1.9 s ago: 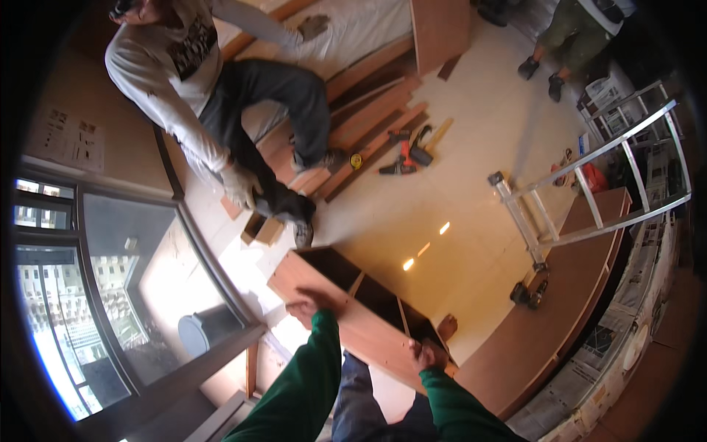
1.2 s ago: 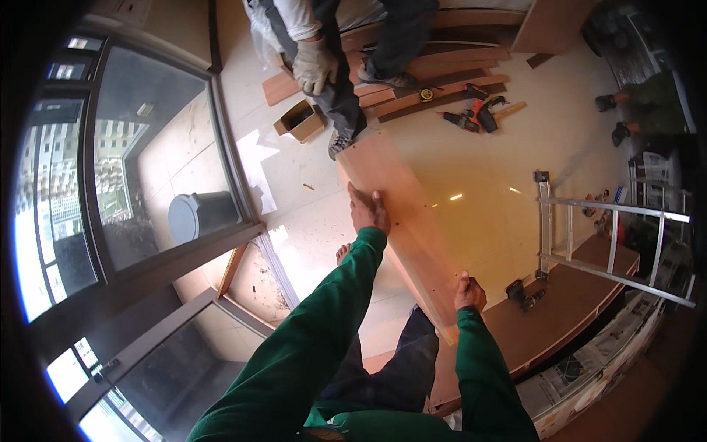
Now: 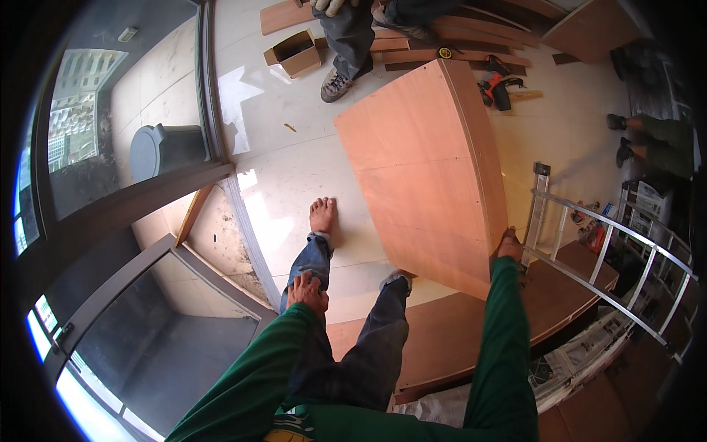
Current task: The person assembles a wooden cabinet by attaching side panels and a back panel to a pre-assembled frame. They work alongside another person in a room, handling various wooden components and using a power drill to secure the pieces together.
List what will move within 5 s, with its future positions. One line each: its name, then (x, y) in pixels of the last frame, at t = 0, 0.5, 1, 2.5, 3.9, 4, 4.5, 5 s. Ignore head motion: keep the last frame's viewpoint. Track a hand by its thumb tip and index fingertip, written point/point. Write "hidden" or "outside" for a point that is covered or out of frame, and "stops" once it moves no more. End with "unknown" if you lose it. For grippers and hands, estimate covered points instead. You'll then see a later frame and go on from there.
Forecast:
wooden cabinet frame with shelves: (433, 177) (411, 183) (378, 209) (399, 221) stops
left hand: (323, 294)/(318, 284) (326, 292)/(320, 283) (338, 282)/(338, 269) (400, 188)/(394, 184) (401, 188)/(396, 185) (401, 188)/(396, 185) (401, 186)/(392, 185) (403, 186)/(390, 187)
right hand: (515, 226)/(507, 234) (482, 253)/(474, 259) (427, 276)/(425, 281) stops

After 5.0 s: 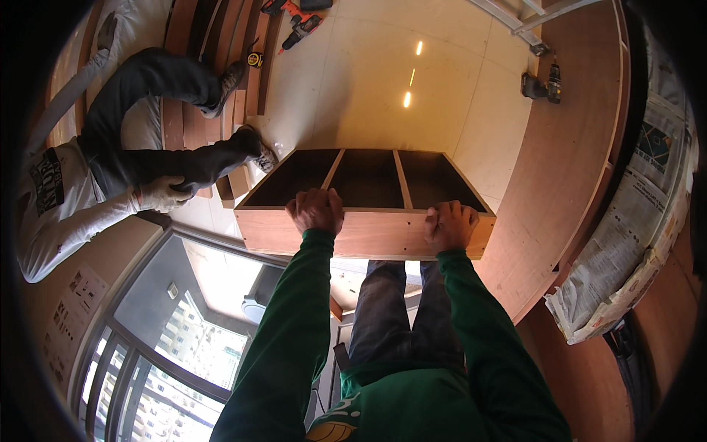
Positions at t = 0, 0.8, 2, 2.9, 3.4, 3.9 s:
left hand: (332, 191)/(329, 201) (354, 197)/(322, 197) (448, 214)/(391, 207) (429, 13)/(395, 26) outside outside
right hand: (435, 210)/(441, 209) (427, 209)/(435, 205) (559, 249)/(553, 240) (570, 6)/(568, 15) unknown

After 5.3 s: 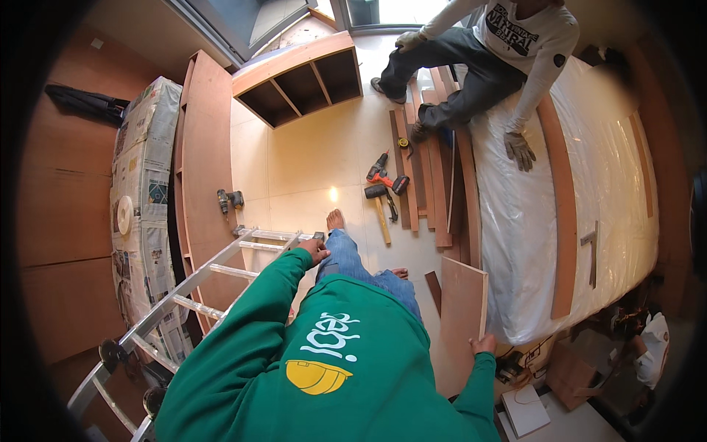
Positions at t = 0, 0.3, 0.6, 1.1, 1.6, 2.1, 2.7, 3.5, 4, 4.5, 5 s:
rectangular plywood panel: (461, 320) (443, 289) (388, 214) (328, 121) (299, 110) (298, 109) (308, 159) (419, 273) (455, 297) (474, 293) (479, 294)
left hand: (328, 253)/(322, 251) (318, 227)/(314, 228) (287, 219)/(286, 222) (242, 226)/(245, 233) (226, 191)/(229, 199) (218, 136)/(218, 143) (222, 121)/(221, 123) (300, 105)/(297, 109) (336, 164)/(331, 167) (320, 189)/(312, 192) (309, 197)/(301, 200)
right hand: (473, 339)/(482, 338) (462, 313)/(468, 303) (413, 236)/(411, 217) (316, 113)/(310, 106) (281, 99)/(283, 102) (276, 98)/(279, 100) (289, 144)/(299, 133) (422, 291)/(432, 281) (468, 320)/(476, 311) (491, 331)/(498, 323) (500, 325)/(505, 319)

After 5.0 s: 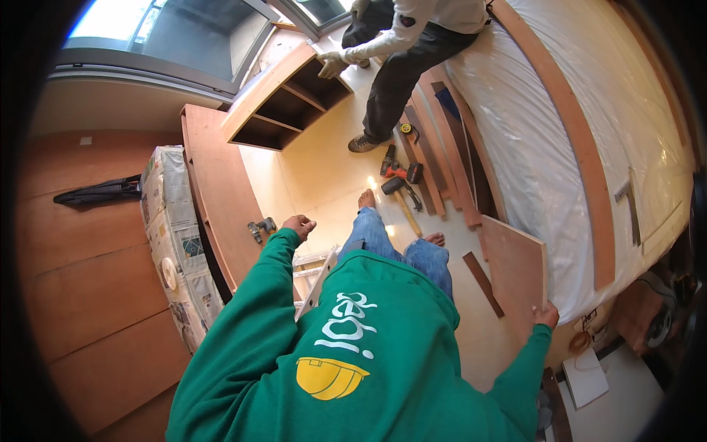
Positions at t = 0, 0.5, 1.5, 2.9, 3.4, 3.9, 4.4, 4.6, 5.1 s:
left hand: (315, 223)/(311, 226) (320, 224)/(317, 226) (341, 241)/(336, 243) (354, 231)/(354, 251) (309, 222)/(314, 227) (275, 257)/(282, 264) (243, 214)/(249, 219) (233, 193)/(239, 197) (249, 119)/(240, 90)
right hand: (536, 309)/(542, 301) (549, 302)/(556, 293) (560, 289)/(585, 285) (511, 274)/(513, 271) (414, 268)/(420, 272) (328, 203)/(332, 208) (280, 174)/(287, 176) (270, 185)/(278, 189) (247, 243)/(256, 247)

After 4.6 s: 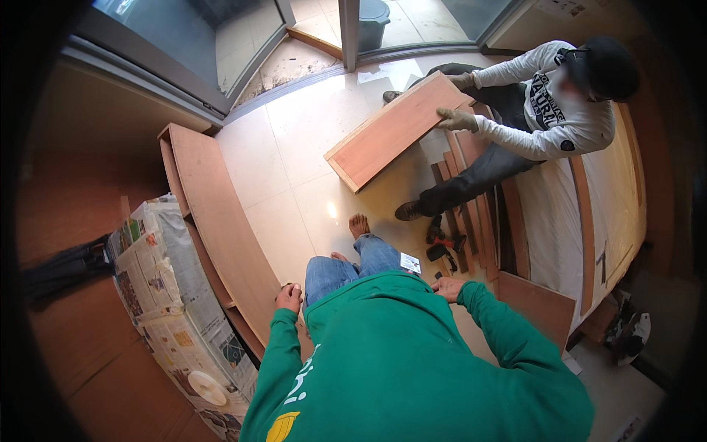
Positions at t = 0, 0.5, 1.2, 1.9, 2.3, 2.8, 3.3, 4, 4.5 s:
rectangular plywood panel: (536, 309) (536, 309) (536, 309) (536, 309) (537, 312) (531, 322) (522, 338) (434, 282) (425, 204)
left hand: (298, 286)/(300, 288) (345, 197)/(329, 149) (341, 179)/(326, 134) (369, 211)/(365, 208) (466, 313)/(462, 304) (452, 334)/(444, 330) (504, 350)/(519, 326) (410, 358)/(405, 347) (337, 338)/(325, 333)
right hand: (428, 304)/(425, 303) (372, 356)/(371, 354) (389, 370)/(386, 367) (529, 357)/(541, 361) (554, 329)/(566, 324) (542, 340)/(544, 334) (542, 350)/(537, 337) (475, 298)/(459, 291) (448, 208)/(435, 204)

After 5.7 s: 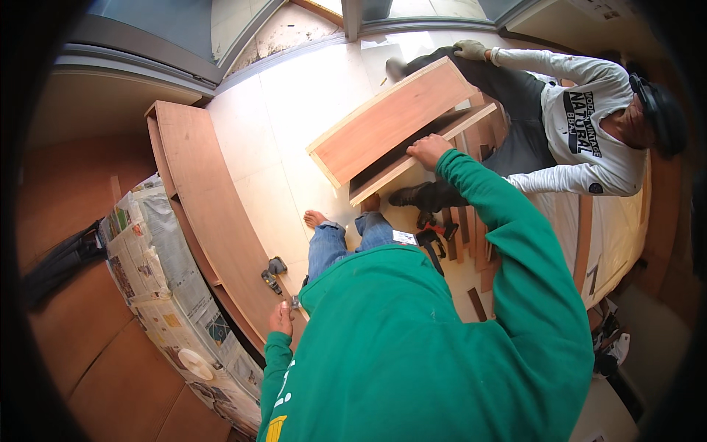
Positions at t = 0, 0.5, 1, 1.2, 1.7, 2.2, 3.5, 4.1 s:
rectangular plywood panel: (414, 155) (414, 153) (407, 156) (401, 155) (405, 149) (405, 151) (413, 140) (403, 144)
left hand: (283, 304)/(288, 304) (280, 296)/(286, 296) (291, 255)/(288, 250) (323, 230)/(302, 202) (334, 201)/(331, 153) (335, 204)/(320, 144) (341, 197)/(330, 141) (326, 157)/(335, 135)
right hand: (419, 155)/(415, 154) (418, 152)/(414, 150) (409, 153)/(407, 152) (402, 154)/(400, 151) (417, 150)/(421, 140) (405, 147)/(402, 159) (405, 134)/(410, 149) (389, 165)/(380, 169)

